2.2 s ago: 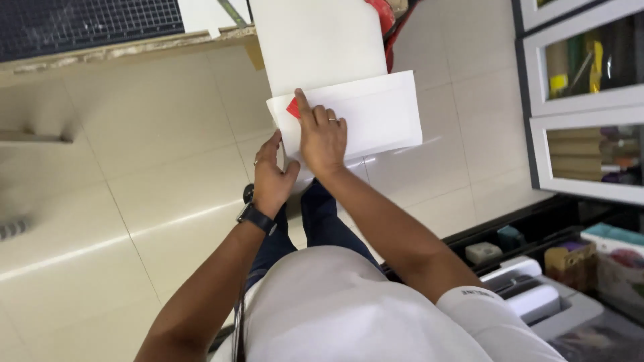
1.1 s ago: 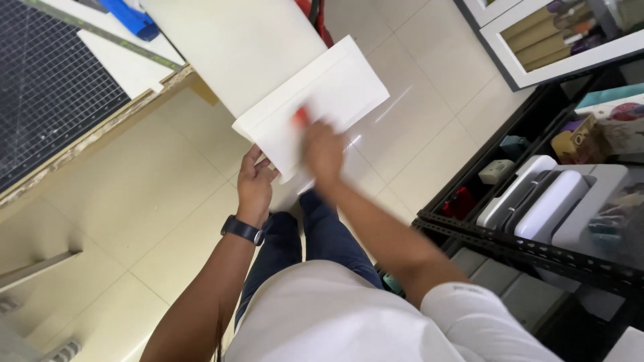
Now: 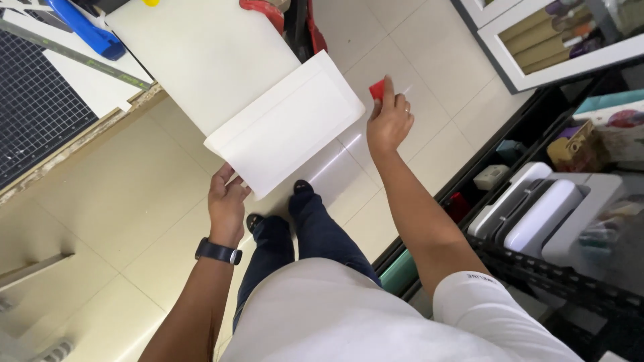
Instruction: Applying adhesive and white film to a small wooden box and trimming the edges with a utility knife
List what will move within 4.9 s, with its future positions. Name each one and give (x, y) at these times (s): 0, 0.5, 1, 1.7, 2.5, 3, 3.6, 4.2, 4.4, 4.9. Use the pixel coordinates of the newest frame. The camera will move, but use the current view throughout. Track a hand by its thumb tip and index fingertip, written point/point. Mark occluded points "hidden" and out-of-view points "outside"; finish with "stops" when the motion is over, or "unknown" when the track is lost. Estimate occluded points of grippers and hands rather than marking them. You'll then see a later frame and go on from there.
small wooden box with white film: (285, 126) (285, 137) (300, 148) (146, 301) outside outside outside outside outside outside
red plastic squeegee: (379, 92) (232, 71) stops
L-shaped metal ruler: (60, 48) (60, 48) (60, 48) (60, 48) (44, 43) (35, 39) outside (3, 37) outside outside
left hand: (241, 189)/(231, 164) (226, 172)/(234, 173) (209, 188)/(227, 186) outside outside outside outside outside outside outside
right hand: (379, 101)/(388, 80) (254, 45)/(245, 19) (337, 119)/(330, 110) (229, 293)/(206, 277) outside (75, 66)/(38, 32) (101, 69)/(87, 47) (112, 109)/(113, 89) (106, 100)/(96, 77) (108, 140)/(89, 111)

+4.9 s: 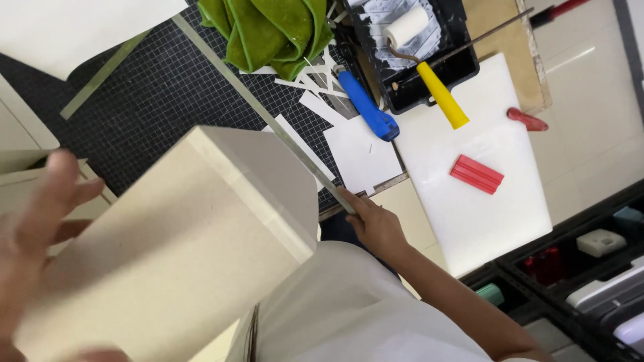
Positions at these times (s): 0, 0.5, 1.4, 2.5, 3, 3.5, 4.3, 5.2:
small wooden box with white film: (181, 256) (235, 212) stops
L-shaped metal ruler: (264, 114) (261, 116) (264, 118) (263, 124) (266, 122) (264, 123) (263, 123) (274, 126)
blue utility knife: (364, 103) (364, 103) (364, 103) (349, 114) (338, 161) (307, 151) (322, 178) (377, 214)
left hand: (135, 334)/(71, 154) (255, 106)/(229, 64) (274, 120)/(223, 48) (271, 124)/(221, 48) (272, 125)/(222, 48) (273, 124)/(221, 47) (273, 122)/(220, 48) (266, 88)/(242, 70)
right hand: (352, 217)/(342, 189) (349, 222)/(338, 192) (349, 222)/(337, 190) (358, 131)/(358, 102) (343, 164)/(341, 142) (318, 174)/(314, 142) (346, 207)/(319, 166) (371, 227)/(380, 220)

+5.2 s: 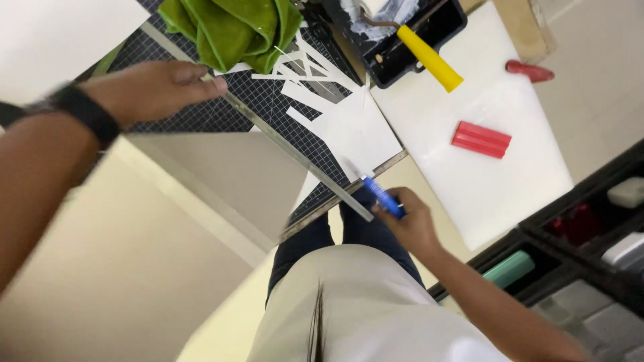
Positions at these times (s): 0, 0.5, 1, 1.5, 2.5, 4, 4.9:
small wooden box with white film: (151, 241) (152, 250) (154, 260) (164, 205) (174, 201) (223, 145) (173, 219)
L-shaped metal ruler: (257, 121) (295, 86) (309, 111) stops
blue utility knife: (380, 195) (403, 115) (320, 133) (338, 117) (322, 152) (318, 199) (295, 211)
right hand: (375, 209)/(384, 200) (396, 144)/(407, 129) (292, 174)/(308, 159) (312, 162)/(330, 140) (339, 181)/(310, 164) (320, 229)/(295, 201) (303, 230)/(274, 228)

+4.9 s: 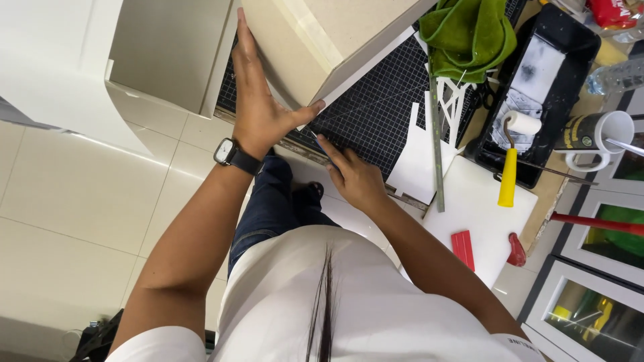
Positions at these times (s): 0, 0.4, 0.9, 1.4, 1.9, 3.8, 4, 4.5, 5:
small wooden box with white film: (322, 40) (323, 40) (321, 42) (321, 43) (324, 37) hidden (307, 77) stops
L-shaped metal ruler: (435, 111) (435, 111) (435, 111) (435, 111) (435, 111) (391, 78) (385, 76) (407, 74) (399, 72)
blue utility knife: (328, 153) (327, 152) (327, 151) (325, 151) (347, 159) (369, 200) (361, 204) (362, 204) (368, 202)
right hand: (329, 167)/(322, 139) (328, 166)/(321, 139) (327, 166)/(321, 138) (329, 166)/(319, 138) (351, 176)/(344, 142) (350, 208)/(364, 195) (345, 209)/(357, 198) (347, 206)/(358, 193) (354, 205)/(364, 189)

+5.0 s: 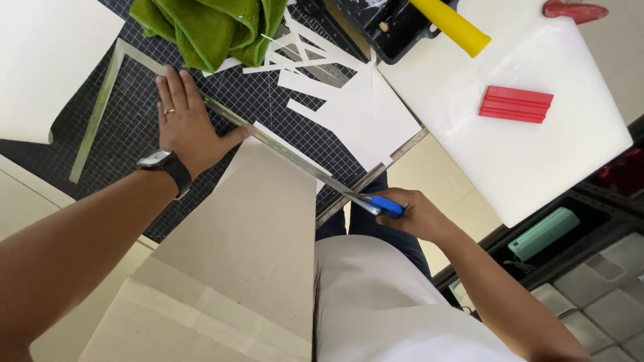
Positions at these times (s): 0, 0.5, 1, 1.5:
blue utility knife: (381, 204) (389, 185) (291, 150) (311, 164)
right hand: (377, 222)/(366, 201) (389, 209)/(384, 168) (308, 173)/(289, 143) (349, 193)/(304, 157)

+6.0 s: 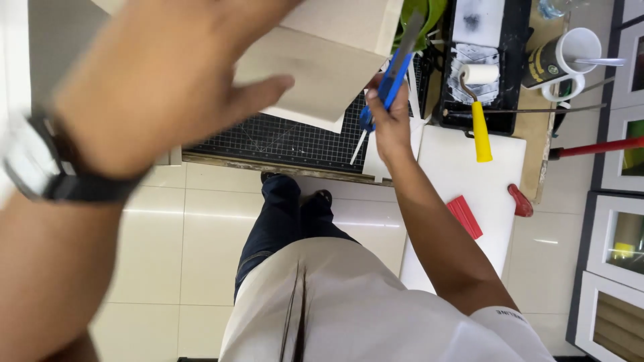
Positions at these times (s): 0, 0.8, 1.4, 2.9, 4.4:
small wooden box with white film: (292, 50) (242, 69) (245, 65) (251, 65) outside
blue utility knife: (390, 80) (296, 143) (283, 154) (325, 156) (361, 341)
right hand: (373, 89)/(379, 79) (294, 158)/(297, 139) (305, 172)/(286, 148) (328, 168)/(328, 135) outside

